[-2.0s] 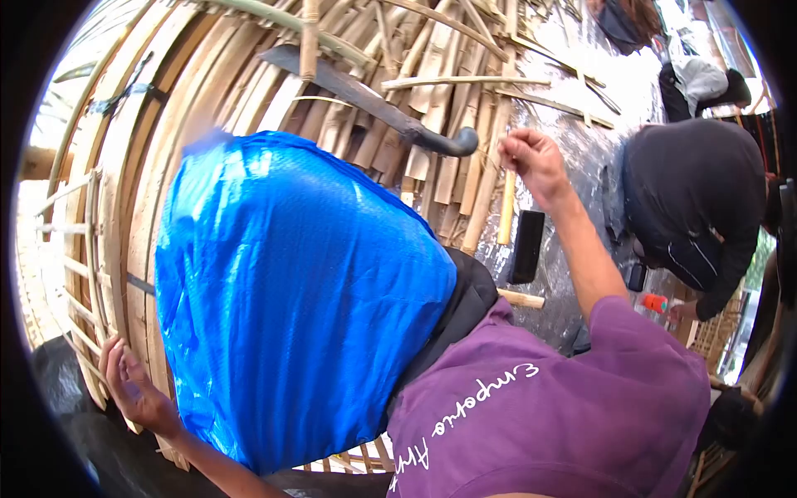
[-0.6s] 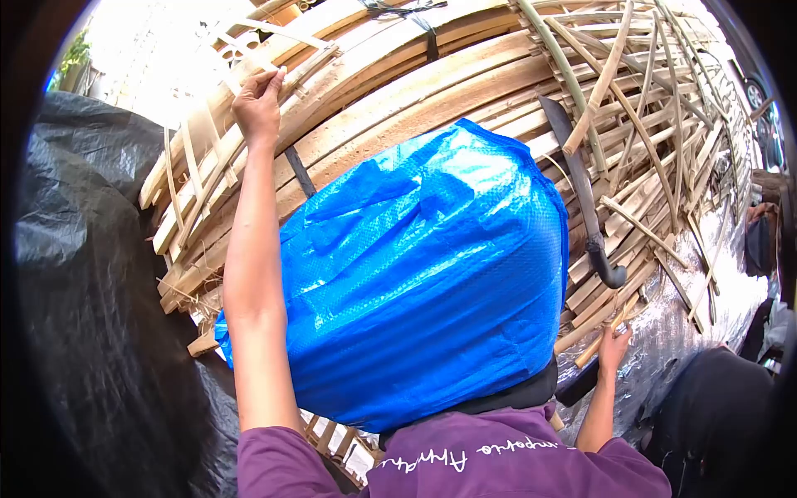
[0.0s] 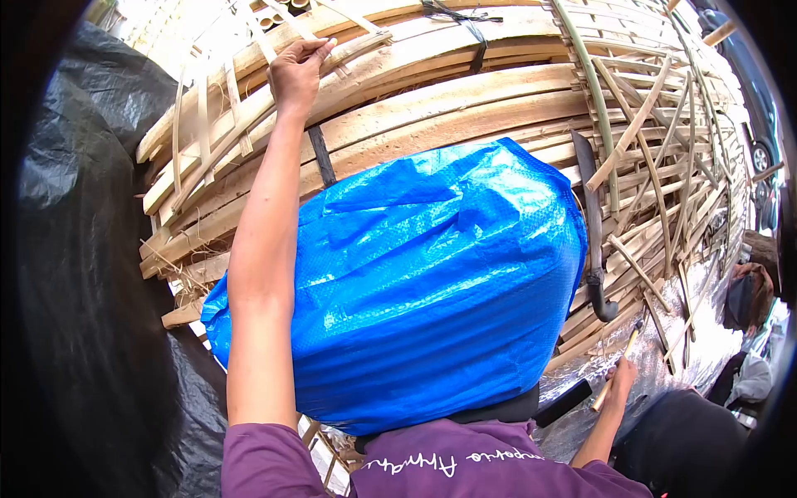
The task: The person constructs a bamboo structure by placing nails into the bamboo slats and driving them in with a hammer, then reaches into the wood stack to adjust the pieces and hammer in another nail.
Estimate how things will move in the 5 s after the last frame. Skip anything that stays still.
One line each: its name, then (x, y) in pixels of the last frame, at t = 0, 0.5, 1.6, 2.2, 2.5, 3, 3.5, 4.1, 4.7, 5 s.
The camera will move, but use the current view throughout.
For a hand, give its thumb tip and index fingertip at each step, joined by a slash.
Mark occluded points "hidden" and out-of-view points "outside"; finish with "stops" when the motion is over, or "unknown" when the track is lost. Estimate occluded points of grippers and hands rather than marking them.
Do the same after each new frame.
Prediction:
wooden-handled hammer: (621, 360) (655, 167) (346, 11) (353, 38) (356, 40) (351, 39) (355, 43) (389, 42) (391, 42) (383, 46)
left hand: (331, 43)/(326, 42) (337, 47)/(330, 43) (335, 48)/(307, 36) (332, 50)/(307, 37) (333, 50)/(310, 38) (332, 50)/(309, 39) (333, 51)/(311, 40) (283, 62)/(273, 61) (268, 111)/(262, 113) (265, 115)/(259, 116)
right hand: (621, 356)/(620, 359) (641, 186)/(632, 160) (378, 41)/(384, 39) (378, 65)/(386, 57) (378, 63)/(385, 53) (373, 65)/(381, 58) (379, 67)/(387, 65) (410, 66)/(414, 61) (413, 69)/(416, 64) (410, 72)/(415, 67)

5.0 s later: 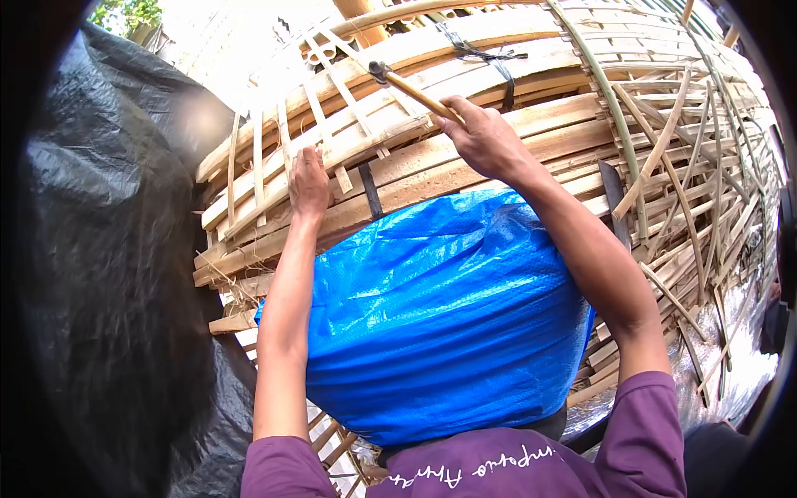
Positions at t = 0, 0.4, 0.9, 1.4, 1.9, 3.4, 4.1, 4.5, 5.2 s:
wooden-handled hammer: (416, 95) (413, 102) (416, 103) (414, 106) (425, 86) (427, 86) (451, 67) (428, 90) (439, 87)
bamboo slat lattice frame: (303, 131) (301, 134) (302, 137) (302, 137) (300, 132) (285, 128) (306, 141) (307, 156) (320, 145)
left hand: (319, 151)/(314, 152) (320, 146)/(312, 151) (374, 136)/(367, 128) (379, 143)/(377, 136) (370, 110)/(370, 104) (288, 127)/(289, 126) (330, 130)/(326, 121) (340, 141)/(339, 134) (398, 100)/(393, 98)
right hand: (441, 118)/(446, 111) (437, 124)/(442, 118) (440, 124)/(444, 115) (439, 128)/(444, 121) (443, 111)/(447, 100) (449, 112)/(452, 103) (467, 96)/(468, 90) (450, 114)/(453, 109) (458, 109)/(462, 108)

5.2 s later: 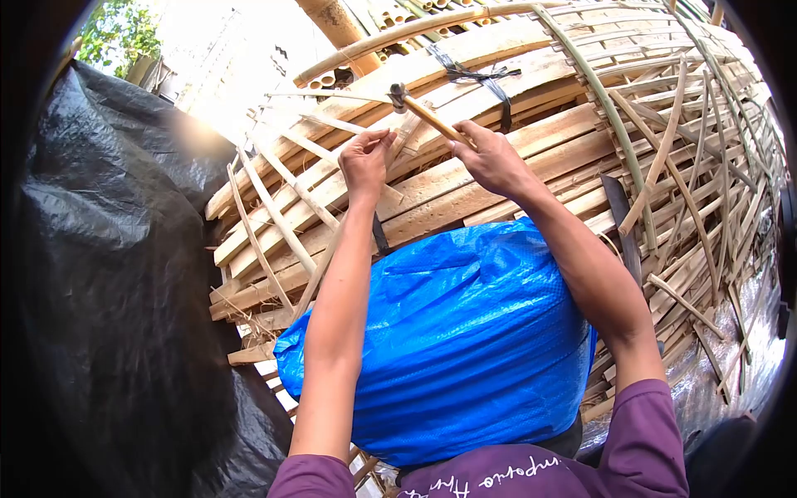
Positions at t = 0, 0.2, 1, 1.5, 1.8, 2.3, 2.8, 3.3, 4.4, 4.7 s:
wooden-handled hammer: (431, 118) (428, 121) (424, 125) (421, 125) (422, 124) (417, 131) (412, 132) (402, 122) (410, 119) (408, 126)
left hand: (393, 134)/(388, 131) (391, 135)/(385, 133) (392, 134)/(387, 131) (392, 132)/(388, 129) (394, 133)/(389, 131) (396, 134)/(361, 123) (395, 134)/(363, 126) stops
right hand: (452, 140)/(457, 137) (449, 143)/(454, 138) (445, 147)/(448, 139) (443, 148)/(447, 137) (445, 147)/(448, 139) (443, 152)/(447, 143) (439, 155)/(443, 149) (433, 150)/(436, 144) (436, 147)/(441, 148) (431, 151)/(440, 152)

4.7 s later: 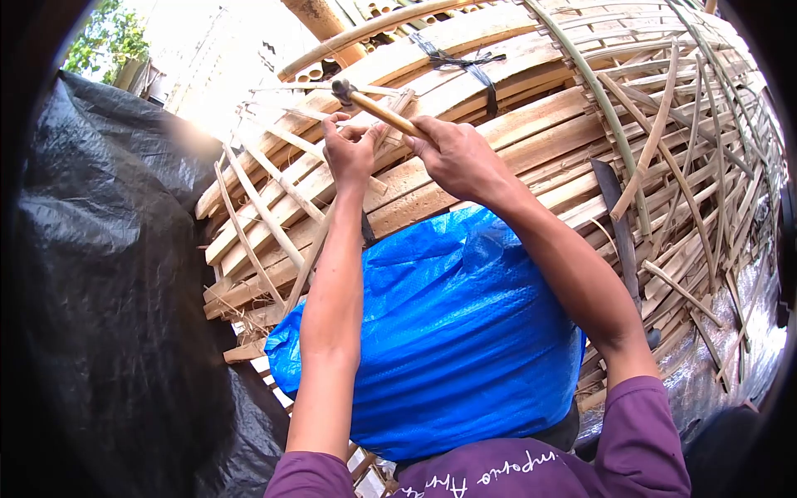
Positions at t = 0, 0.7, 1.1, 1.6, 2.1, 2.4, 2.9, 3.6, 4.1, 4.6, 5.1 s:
wooden-handled hammer: (386, 115) (381, 103) (392, 100) (391, 115) (393, 104) (383, 95) (393, 123) (399, 127) (420, 80) (424, 104) (430, 106)
left hand: (378, 123)/(349, 117) (381, 125)/(349, 118) (380, 125)/(350, 118) (381, 125)/(351, 119) (382, 125)/(351, 119) (381, 126)/(350, 120) (382, 124)/(352, 118) (384, 125)/(353, 118) (368, 120)/(362, 117) (376, 125)/(368, 120) (374, 124)/(367, 123)
right hand: (410, 139)/(420, 140) (406, 131)/(412, 133) (413, 127)/(416, 126) (414, 137)/(421, 136) (410, 133)/(417, 134) (404, 127)/(408, 127) (414, 143)/(424, 140) (419, 147)/(429, 144) (437, 107)/(444, 108) (443, 141)/(449, 135) (450, 140)/(453, 133)

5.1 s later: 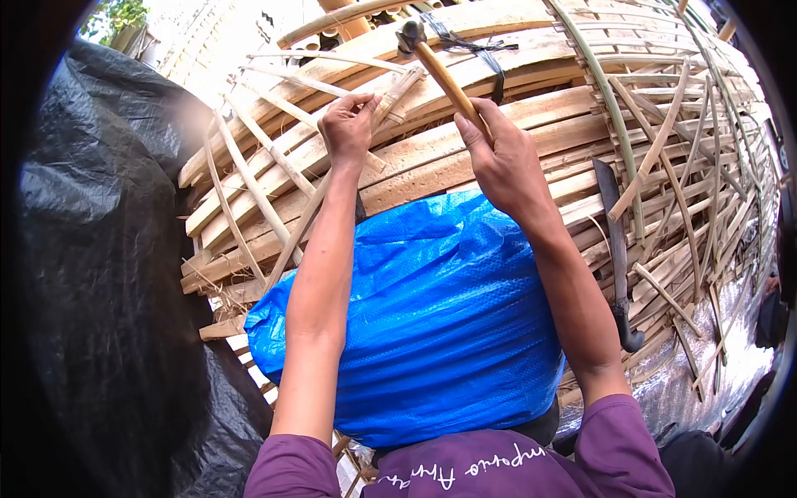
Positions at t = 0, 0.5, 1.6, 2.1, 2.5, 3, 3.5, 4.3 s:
wooden-handled hammer: (446, 82) (447, 83) (400, 90) (403, 96) (399, 93) (393, 85) (407, 99) (401, 91)
bamboo slat lattice frame: (301, 144) (303, 145) (296, 152) (298, 154) (297, 154) (297, 160) stops
right hand: (464, 119)/(466, 113) (465, 119)/(467, 118) (420, 121)/(428, 112) (422, 124)/(432, 122) (418, 128)/(430, 125) (410, 122)/(420, 120) (425, 129)/(434, 125) (413, 122)/(423, 119)

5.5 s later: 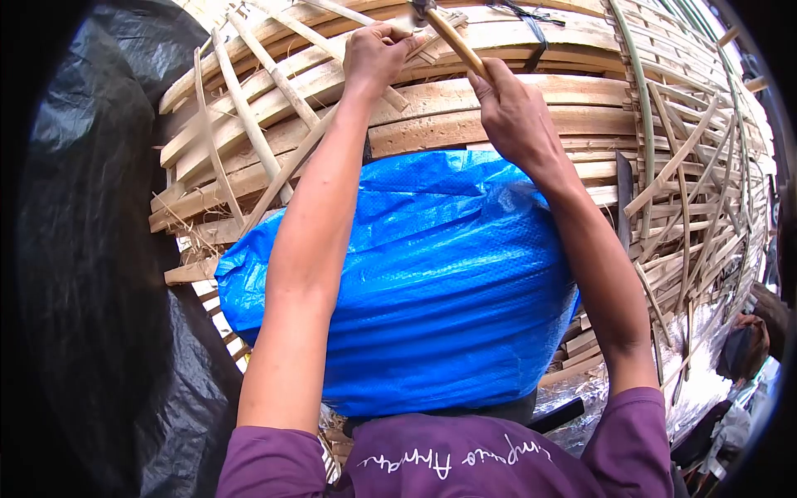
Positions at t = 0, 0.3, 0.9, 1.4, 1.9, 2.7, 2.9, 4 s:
wooden-handled hammer: (456, 44) (450, 44) (471, 30) (450, 43) (456, 23) (465, 34) stops
left hand: (423, 39)/(408, 39) (425, 39)/(412, 40) (422, 42)/(408, 42) (423, 41)/(410, 44) (422, 39)/(410, 40) (432, 50)/(411, 30) (405, 68)/(380, 35) (302, 136)/(310, 97)
right hand: (475, 74)/(482, 75) (464, 76)/(476, 78) (472, 63)/(479, 61) (465, 73)/(474, 75) (467, 56)/(472, 52) (479, 72)/(484, 69) stops

